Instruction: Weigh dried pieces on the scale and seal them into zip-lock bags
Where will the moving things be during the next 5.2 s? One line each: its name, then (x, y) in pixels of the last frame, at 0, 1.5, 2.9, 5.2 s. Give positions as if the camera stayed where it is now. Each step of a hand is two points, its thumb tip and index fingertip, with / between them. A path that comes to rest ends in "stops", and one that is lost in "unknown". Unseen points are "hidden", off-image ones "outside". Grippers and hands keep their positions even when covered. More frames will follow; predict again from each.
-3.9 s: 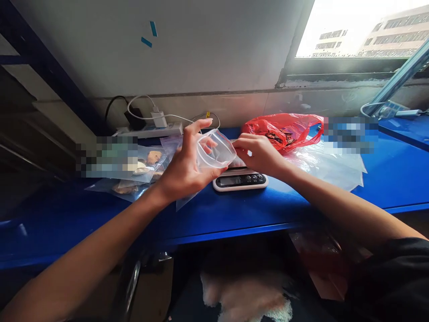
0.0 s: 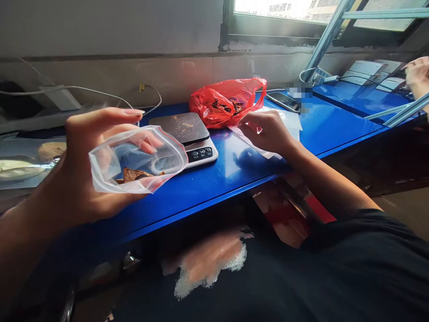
clear zip-lock bag with dark dried pieces: (137, 163) (154, 132) (190, 196) (70, 123)
left hand: (156, 185)/(129, 115) (174, 159)/(114, 79) (149, 141)/(155, 147) unknown
right hand: (242, 128)/(242, 132) (169, 152)/(167, 135) (162, 143)/(163, 148) (196, 141)/(176, 106)

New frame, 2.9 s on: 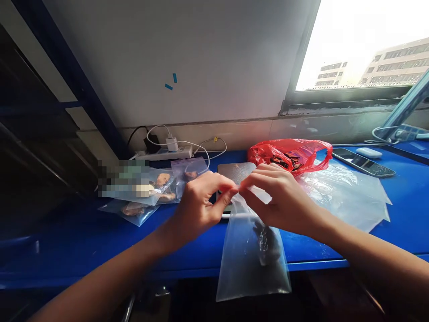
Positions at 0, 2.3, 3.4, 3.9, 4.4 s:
clear zip-lock bag with dark dried pieces: (251, 246) (192, 170) stops
empty clear zip-lock bag: hidden hidden (236, 208) (269, 226) (264, 223)
empty clear zip-lock bag: hidden hidden (239, 187) (251, 184) (259, 190)
right hand: (243, 194)/(242, 198) (265, 194)/(256, 166) (266, 188)/(255, 169) (262, 169)/(266, 181) (270, 181)/(271, 184)

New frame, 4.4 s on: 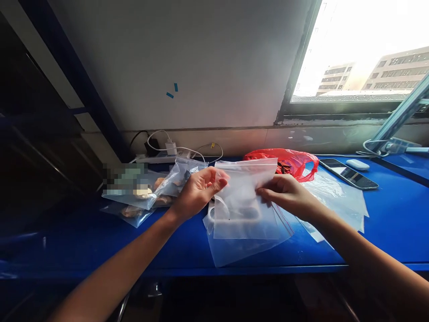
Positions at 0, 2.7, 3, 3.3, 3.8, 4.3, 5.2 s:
empty clear zip-lock bag: (247, 228) (312, 191) (312, 199) (318, 183) (313, 187) stops
empty clear zip-lock bag: (245, 199) (317, 195) (316, 202) (324, 186) (321, 190) stops
clear zip-lock bag with pale dried slices: (139, 190) (139, 190) (139, 190) (143, 191) (139, 177) (155, 180) (155, 180)
left hand: (230, 178)/(227, 181) (203, 180)/(203, 159) (169, 161)/(169, 159) (162, 179)/(160, 171) (137, 158)/(135, 156) (154, 162)/(149, 155) (162, 178)/(163, 159)
right hand: (255, 191)/(257, 193) (326, 182)/(328, 184) (308, 191)/(310, 188) (328, 167)/(329, 160) (322, 171)/(322, 165) (322, 173)/(321, 166) (326, 175)/(322, 167)

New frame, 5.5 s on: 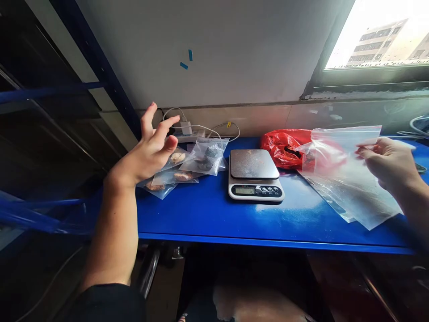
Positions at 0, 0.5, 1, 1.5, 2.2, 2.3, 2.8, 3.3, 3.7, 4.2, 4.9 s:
empty clear zip-lock bag: (342, 172) (343, 172) (346, 171) (344, 171) (314, 124) (282, 131) (225, 130) (223, 129) (228, 134) (254, 158) (266, 181)
empty clear zip-lock bag: (350, 175) (351, 176) (353, 175) (354, 174) (340, 106) (308, 114) (226, 124) (225, 123) (226, 128) (256, 158) (272, 184)
left hand: (182, 139)/(181, 122) (155, 190)/(151, 165) (168, 172)/(163, 164) (196, 180)/(198, 174) (272, 146)/(261, 123) (274, 133)/(278, 129) (214, 125)/(211, 124) (211, 128)/(208, 123) (212, 130)/(211, 123) (234, 143)/(231, 139) (252, 172)/(261, 164)
right hand: (362, 157)/(357, 147) (361, 159)/(356, 149) (361, 159)/(359, 148) (363, 156)/(360, 147) (350, 110)/(343, 101) (326, 103)/(317, 104) (324, 188)/(335, 172) (330, 184)/(345, 164) (333, 176)/(345, 167) (304, 184)/(282, 177) (280, 163)/(273, 149)

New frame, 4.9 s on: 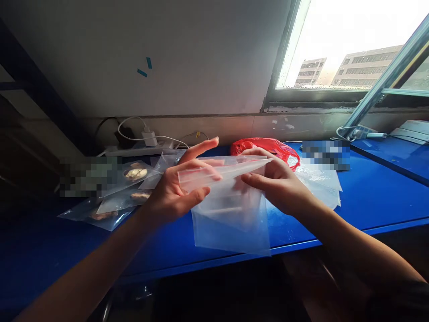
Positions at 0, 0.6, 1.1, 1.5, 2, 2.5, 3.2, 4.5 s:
empty clear zip-lock bag: (229, 199) (240, 192) (218, 157) (172, 138) (176, 142) (214, 161) (148, 141) (130, 184)
empty clear zip-lock bag: (229, 206) (244, 201) (280, 190) (323, 186) stops
red plastic bag of dried pieces: (265, 149) (265, 149) (265, 149) (265, 149) (265, 149) (265, 149) (265, 149) (254, 157)
left hand: (215, 190)/(222, 182) (220, 180)/(220, 165) (183, 151)/(175, 145) (138, 131)/(127, 125) (142, 132)/(134, 124) (185, 153)/(178, 149) (97, 122)/(85, 113) (193, 245)/(218, 226)
right hand: (241, 179)/(235, 164) (255, 170)/(258, 159) (294, 162)/(301, 148) (308, 165)/(310, 156) (243, 212)/(243, 201) (231, 182)/(229, 178) (275, 164)/(269, 160) (269, 165)/(269, 168)

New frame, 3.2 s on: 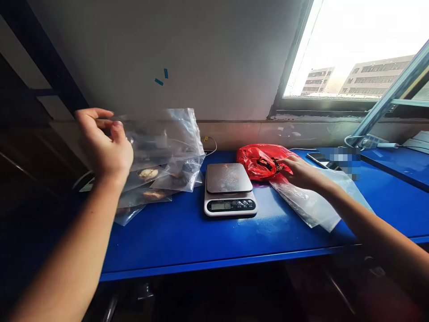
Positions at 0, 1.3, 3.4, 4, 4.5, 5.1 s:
empty clear zip-lock bag: (162, 143) (145, 182) stops
left hand: (122, 124)/(112, 116) (202, 242)/(226, 225) (194, 169)/(198, 172) (196, 174)/(199, 175) (202, 184)/(206, 182) (203, 184)/(207, 182)
right hand: (281, 170)/(275, 166) (276, 171)/(275, 173) (270, 155)/(270, 152) (255, 156)/(257, 152) (235, 176)/(228, 164) (267, 154)/(258, 154)

